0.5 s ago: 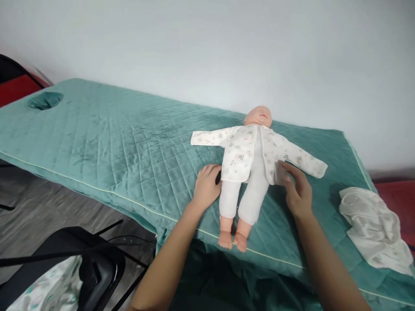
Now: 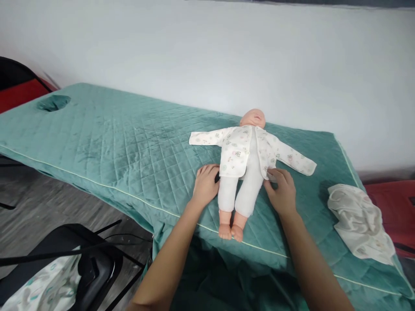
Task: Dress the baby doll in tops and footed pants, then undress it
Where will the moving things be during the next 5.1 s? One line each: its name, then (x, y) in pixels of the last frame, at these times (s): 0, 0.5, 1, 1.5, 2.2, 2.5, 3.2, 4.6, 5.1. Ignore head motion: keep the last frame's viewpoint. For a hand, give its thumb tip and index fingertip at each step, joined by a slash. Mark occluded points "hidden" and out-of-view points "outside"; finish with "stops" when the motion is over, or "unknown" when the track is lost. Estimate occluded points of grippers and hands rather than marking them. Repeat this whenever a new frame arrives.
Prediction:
white patterned baby top: (249, 151) (255, 154) (255, 153) (255, 153) (253, 154) (253, 154) (253, 154) (254, 142) (254, 143)
left hand: (221, 177)/(224, 172) (229, 178)/(230, 178) (226, 179)/(227, 174) (226, 179)/(228, 168) (224, 179)/(225, 175) (225, 177)/(225, 178) (220, 184)/(222, 182) (211, 122)/(220, 122) (195, 123)/(201, 122)
right hand: (266, 179)/(266, 170) (272, 186)/(266, 181) (276, 187)/(276, 171) (275, 183)/(273, 168) (274, 187)/(282, 169) (275, 186)/(277, 176) (282, 192)/(285, 178) (296, 142)/(293, 139) (314, 148)/(313, 142)

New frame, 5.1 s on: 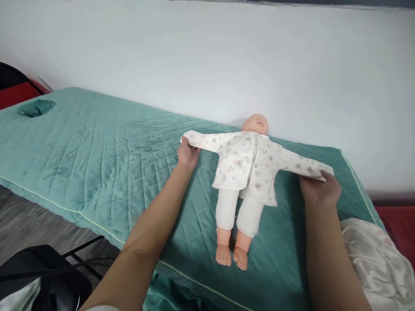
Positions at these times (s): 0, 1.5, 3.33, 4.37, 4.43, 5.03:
white patterned baby top: (250, 161) (263, 173) hidden hidden hidden hidden
white patterned baby pants: (375, 262) (375, 262) (362, 244) (244, 243) (250, 251) (247, 249)
left hand: (184, 136)/(191, 135) (221, 186)/(227, 181) (199, 189)/(193, 203) outside/(271, 286) outside/(262, 293) unknown
right hand: (321, 171)/(319, 163) (266, 195)/(267, 195) (368, 278)/(390, 277) unknown

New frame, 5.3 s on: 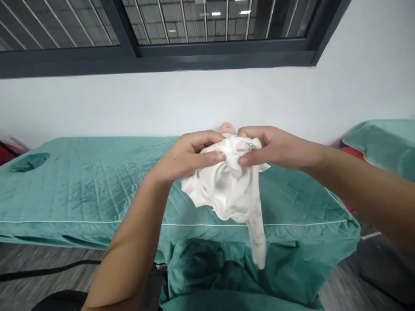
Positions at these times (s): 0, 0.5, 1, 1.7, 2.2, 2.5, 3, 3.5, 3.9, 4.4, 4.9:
white patterned baby pants: (230, 180) (226, 171) (236, 167) (240, 171) (235, 178) (224, 188) (224, 182) (221, 181) (225, 183) (234, 202) (237, 205)
left hand: (223, 155)/(227, 149) (218, 147)/(217, 158) (217, 130)/(224, 131) (241, 125)/(243, 129) (236, 174)/(240, 166) (228, 170)/(231, 167) (224, 158)/(226, 154) (221, 163)/(225, 160) (222, 170)/(230, 165) (243, 187)/(244, 187) (241, 190)/(242, 193)
right hand: (238, 162)/(241, 155) (245, 146)/(256, 152) (239, 147)/(249, 148) (241, 113)/(245, 136) (242, 131)/(233, 153) (228, 167)/(227, 175) (225, 173)/(224, 179) (225, 182)/(221, 182) (227, 172)/(222, 169) (242, 192)/(239, 189) (246, 195)/(241, 191)

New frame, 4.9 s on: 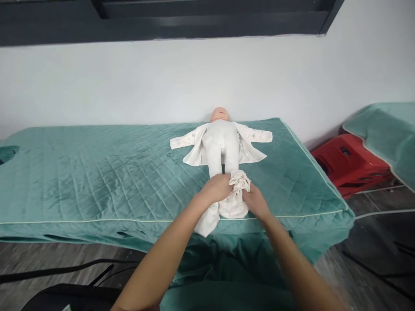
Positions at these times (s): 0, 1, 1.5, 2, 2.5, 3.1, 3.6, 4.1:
white patterned baby pants: (229, 200) (230, 198) (229, 187) (225, 176) (217, 178) (215, 179) (216, 180) (213, 177)
left hand: (235, 184)/(235, 186) (240, 184)/(236, 187) (236, 184)/(238, 172) (229, 165)/(231, 158) (213, 166)/(214, 160) (211, 169)/(214, 160) (214, 171)/(214, 169) (203, 160)/(203, 155)
right hand: (240, 188)/(235, 183) (243, 188)/(239, 181) (245, 179)/(245, 169) (242, 168)/(240, 166) (235, 168)/(232, 154) (218, 166)/(218, 161) (214, 156)/(220, 159) (212, 165)/(217, 168)

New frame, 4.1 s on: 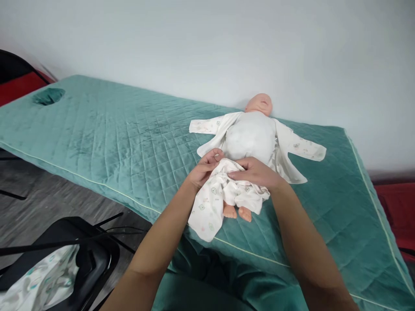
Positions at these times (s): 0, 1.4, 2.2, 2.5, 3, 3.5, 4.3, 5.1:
white patterned baby pants: (225, 192) (232, 186) (236, 186) (235, 184) (235, 188) (241, 206) (235, 207) (234, 201)
left hand: (220, 165)/(222, 156) (228, 181)/(235, 162) (229, 185)/(233, 172) (225, 175)/(230, 167) (230, 174)/(232, 165) (234, 196)/(234, 193) (218, 211)/(217, 212) (216, 188)/(215, 188)
right hand: (229, 177)/(234, 180) (237, 163)/(235, 160) (237, 168)/(238, 164) (233, 170)/(235, 167) (231, 176)/(231, 171) (235, 184)/(233, 180) (238, 185)/(236, 186) (236, 186)/(240, 186)

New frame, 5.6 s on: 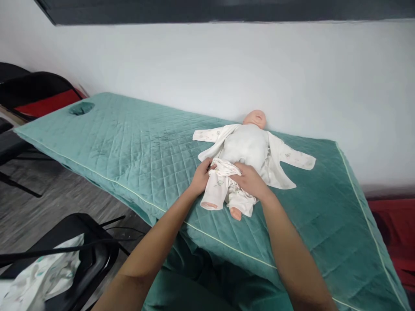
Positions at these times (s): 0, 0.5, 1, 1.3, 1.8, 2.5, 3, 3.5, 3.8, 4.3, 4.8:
white patterned baby pants: (227, 186) (228, 183) (234, 187) (233, 189) (234, 191) (232, 186) (236, 184) (236, 186) (235, 185) (238, 186) (238, 187)
left hand: (217, 165)/(218, 167) (220, 161)/(222, 161) (214, 158)/(217, 165) (218, 165)/(218, 165) (225, 175)/(223, 173) (219, 156)/(221, 155) (220, 156)/(224, 155) (221, 159)/(224, 160) stops
right hand: (229, 175)/(233, 177) (231, 168)/(231, 170) (254, 169)/(250, 168) (248, 182)/(249, 180) (250, 185)/(251, 184) (248, 177)/(246, 171) (261, 165)/(260, 163) (258, 168)/(259, 165) (257, 170)/(258, 165) (259, 165)/(264, 162) (253, 163)/(254, 158)

